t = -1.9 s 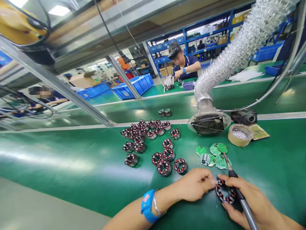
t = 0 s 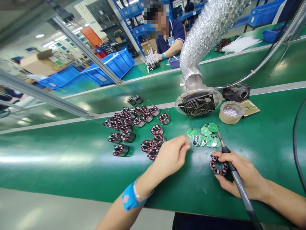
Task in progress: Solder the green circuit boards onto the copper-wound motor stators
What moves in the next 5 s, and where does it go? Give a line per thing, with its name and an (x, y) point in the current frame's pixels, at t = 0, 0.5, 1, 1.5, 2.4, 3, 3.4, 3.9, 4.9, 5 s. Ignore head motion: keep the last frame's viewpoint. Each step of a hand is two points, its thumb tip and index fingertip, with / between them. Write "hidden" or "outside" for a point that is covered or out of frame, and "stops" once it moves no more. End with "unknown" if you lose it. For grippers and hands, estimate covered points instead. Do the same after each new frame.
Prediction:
soldering iron: (236, 176) (237, 174) (251, 171) (242, 171) (247, 193) (251, 215) (250, 215) (265, 194) (241, 191) (253, 197)
round green circuit board: (196, 140) (208, 158) (225, 164) (220, 164) stops
left hand: (189, 149)/(190, 150) (201, 169)/(205, 172) (207, 157)/(209, 157) (216, 167)/(213, 167) (213, 166)/(213, 167) (212, 165)/(213, 168) (213, 165)/(214, 168) (213, 166)/(214, 168) (216, 170)/(214, 172) (216, 172)/(215, 174)
right hand: (221, 173)/(218, 162) (214, 171)/(218, 155) (231, 170)/(225, 157) (228, 172)/(219, 157) unknown

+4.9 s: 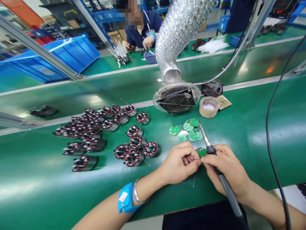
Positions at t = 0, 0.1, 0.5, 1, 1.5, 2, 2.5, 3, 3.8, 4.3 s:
soldering iron: (221, 176) (230, 178) (241, 204) (238, 202) (238, 201) (238, 202) (226, 170) (223, 161) (218, 161) (248, 162)
left hand: (200, 162)/(198, 164) (199, 164)/(198, 166) (199, 164)/(200, 167) (200, 163)/(200, 166) (200, 163)/(200, 165) (200, 163)/(201, 165) (200, 163)/(200, 166) (203, 167)/(204, 169) (200, 155)/(195, 158) (195, 156)/(195, 158)
right hand: (211, 163)/(202, 163) (218, 165)/(207, 164) (242, 198)/(228, 187) (237, 191)/(223, 186) (236, 195)/(223, 188) (237, 197)/(225, 191) (215, 165)/(207, 161) (210, 166)/(205, 156) (204, 152)/(195, 147) (231, 158)/(216, 147)

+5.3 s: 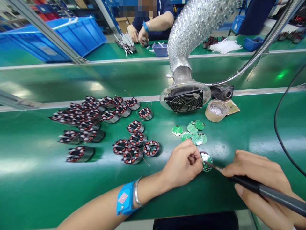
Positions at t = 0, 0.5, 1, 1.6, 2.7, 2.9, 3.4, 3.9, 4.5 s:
soldering iron: (256, 187) (269, 144) (233, 179) (229, 178) (232, 170) (231, 168) (215, 173) (217, 176) (215, 180)
left hand: (198, 162)/(198, 165) (198, 161)/(198, 164) (200, 169)/(201, 159) (197, 166)/(200, 156) (199, 169)/(207, 155) (202, 175)/(210, 165) (206, 173)/(211, 157) (202, 172)/(209, 158) (206, 182)/(205, 150)
right hand: (239, 182)/(225, 179) (243, 134)/(241, 124) (213, 170)/(211, 172) (211, 167)/(203, 166) (207, 169)/(209, 153) (206, 171)/(211, 153) (201, 171)/(207, 158) (202, 172)/(209, 162) (205, 173)/(205, 161)

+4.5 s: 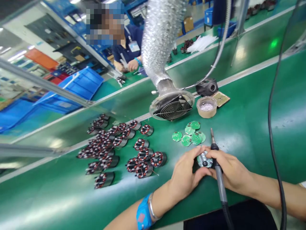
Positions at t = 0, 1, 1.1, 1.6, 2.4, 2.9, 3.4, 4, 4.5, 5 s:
soldering iron: (219, 172) (224, 168) (223, 167) (245, 156) (225, 148) (216, 154) (221, 149) (225, 144) (226, 150) (223, 150)
copper-wound motor stator: (205, 160) (206, 160) (205, 160) (192, 157) (209, 178) stops
round green circuit board: (205, 159) (205, 159) (204, 159) (205, 166) (209, 178) stops
copper-wound motor stator: (158, 159) (158, 159) (158, 159) (158, 159) (159, 159) (198, 152) (203, 151) (200, 144) (201, 147) (204, 150)
left hand: (212, 176)/(201, 147) (197, 163)/(199, 157) (201, 170)/(200, 151) (182, 150)/(196, 148) (167, 173)/(166, 154) (200, 162)/(195, 142) (188, 151)/(194, 144) (204, 166)/(191, 159) (201, 162)/(191, 158) (192, 164)/(189, 168)
right hand: (209, 168)/(205, 157) (208, 167)/(208, 156) (208, 169)/(209, 155) (222, 154)/(224, 144) (206, 145)/(205, 140) (203, 159)/(198, 147) (211, 156)/(203, 146) (202, 153)/(206, 134) (201, 154)/(206, 137) (206, 157)/(206, 144)

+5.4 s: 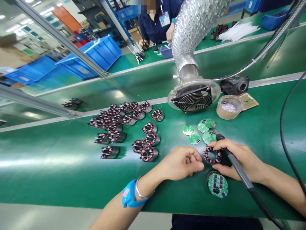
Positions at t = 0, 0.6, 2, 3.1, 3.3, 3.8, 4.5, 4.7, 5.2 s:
soldering iron: (234, 162) (234, 162) (235, 166) (252, 173) (264, 189) (245, 206) (242, 207) (243, 207) (245, 173)
round green circuit board: (194, 139) (194, 139) (216, 155) (217, 155) (217, 154) (218, 155) (217, 154) (217, 154) (214, 153)
left hand: (203, 167)/(198, 164) (196, 146)/(189, 155) (204, 154)/(206, 151) (209, 158)/(211, 159) (210, 158)/(212, 160) (210, 157)/(211, 160) (210, 157)/(211, 161) (210, 157)/(210, 160) (206, 155)/(213, 155)
right hand: (217, 163)/(215, 151) (224, 163)/(215, 153) (220, 162)/(214, 150) (232, 160)/(219, 150) (249, 178)/(233, 155) (242, 196)/(226, 184) (238, 196)/(222, 185) (243, 198)/(226, 187) (225, 163)/(220, 159)

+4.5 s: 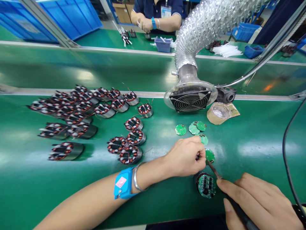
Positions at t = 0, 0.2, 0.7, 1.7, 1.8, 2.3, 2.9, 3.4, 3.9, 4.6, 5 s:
soldering iron: (234, 204) (234, 205) (232, 173) (235, 183) (233, 182) (259, 202) (254, 209) (252, 206) (249, 207) (260, 183) (233, 168)
left hand: (201, 159)/(201, 162) (200, 158)/(201, 162) (198, 157)/(204, 157) (205, 163)/(203, 164) (206, 164)/(204, 164) (203, 162)/(204, 165) (202, 162)/(203, 166) (201, 163)/(203, 165) (202, 162)/(203, 164) (202, 162)/(203, 164) (204, 169)/(203, 168)
right hand: (229, 195)/(217, 186) (233, 196)/(220, 188) (215, 165)/(212, 160) (216, 164)/(214, 164) (217, 163)/(214, 164) (234, 180)/(229, 169) (246, 198)/(231, 190) (242, 195)/(230, 188) (242, 195)/(229, 191) (236, 170)/(230, 161) (214, 160)/(210, 154)

